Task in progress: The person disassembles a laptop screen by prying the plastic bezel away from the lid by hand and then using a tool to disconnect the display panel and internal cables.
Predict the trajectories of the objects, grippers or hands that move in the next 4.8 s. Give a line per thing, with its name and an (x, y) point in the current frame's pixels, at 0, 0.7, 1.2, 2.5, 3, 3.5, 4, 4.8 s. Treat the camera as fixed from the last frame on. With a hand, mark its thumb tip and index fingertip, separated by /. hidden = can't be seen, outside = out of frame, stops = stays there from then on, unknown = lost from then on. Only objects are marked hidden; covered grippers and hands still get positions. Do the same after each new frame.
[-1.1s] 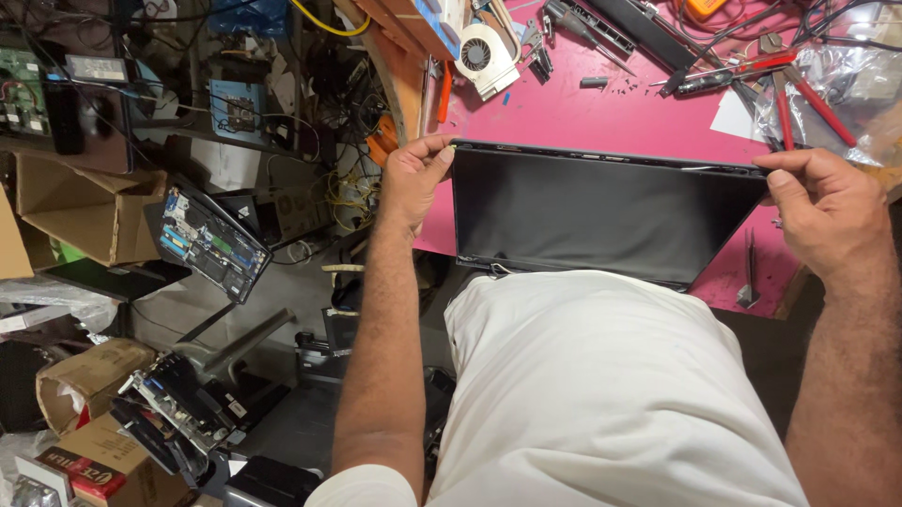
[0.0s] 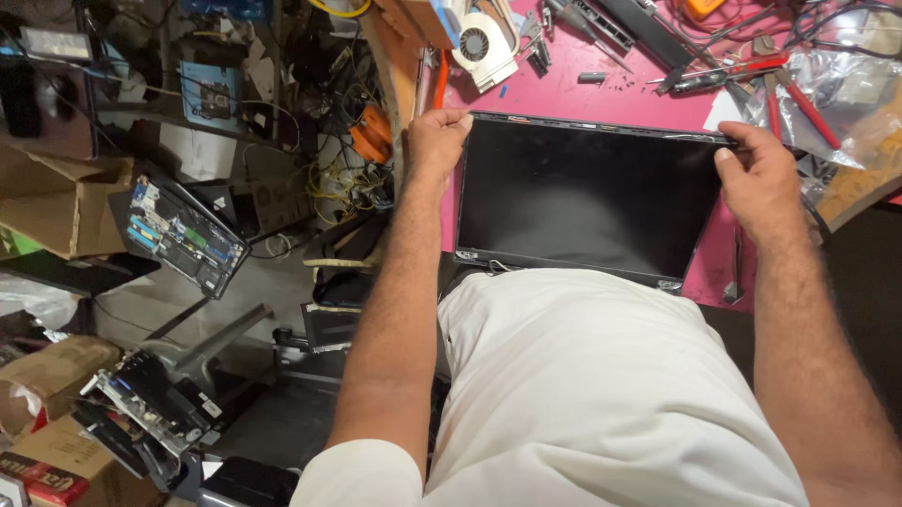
black laptop screen assembly: (585, 200) (590, 195) (583, 190) (560, 189) (558, 185) (563, 190) (580, 191) (585, 189)
left hand: (470, 120)/(470, 115) (479, 122)/(475, 118) (477, 117)/(474, 113) (464, 123)/(474, 115) (468, 121)/(474, 115) (474, 110)/(467, 112) (481, 103)/(474, 109) (487, 103)/(480, 107)
right hand: (720, 157)/(721, 132) (728, 146)/(724, 128) (732, 134)/(734, 121) (478, 117)/(481, 111) (477, 123)/(485, 112) (484, 119)/(486, 106) (660, 218)/(664, 207) (648, 271)/(652, 265)

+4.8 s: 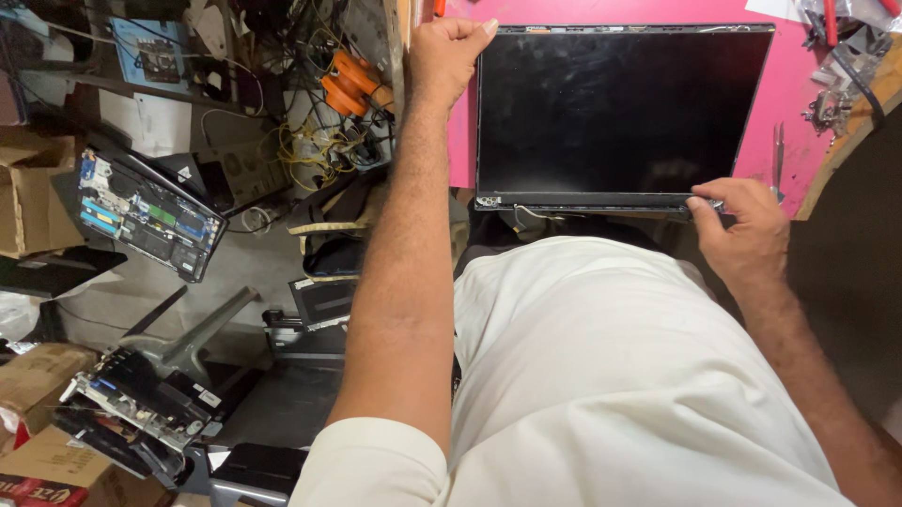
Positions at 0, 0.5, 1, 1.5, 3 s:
left hand: (495, 26)/(485, 34) (490, 26)/(485, 35) (490, 30)/(476, 39) (489, 37)/(467, 48) (445, 85)/(444, 68)
right hand: (693, 199)/(699, 193) (673, 221)/(697, 181) (682, 215)/(694, 182) (684, 214)/(696, 181) (690, 209)/(714, 178)

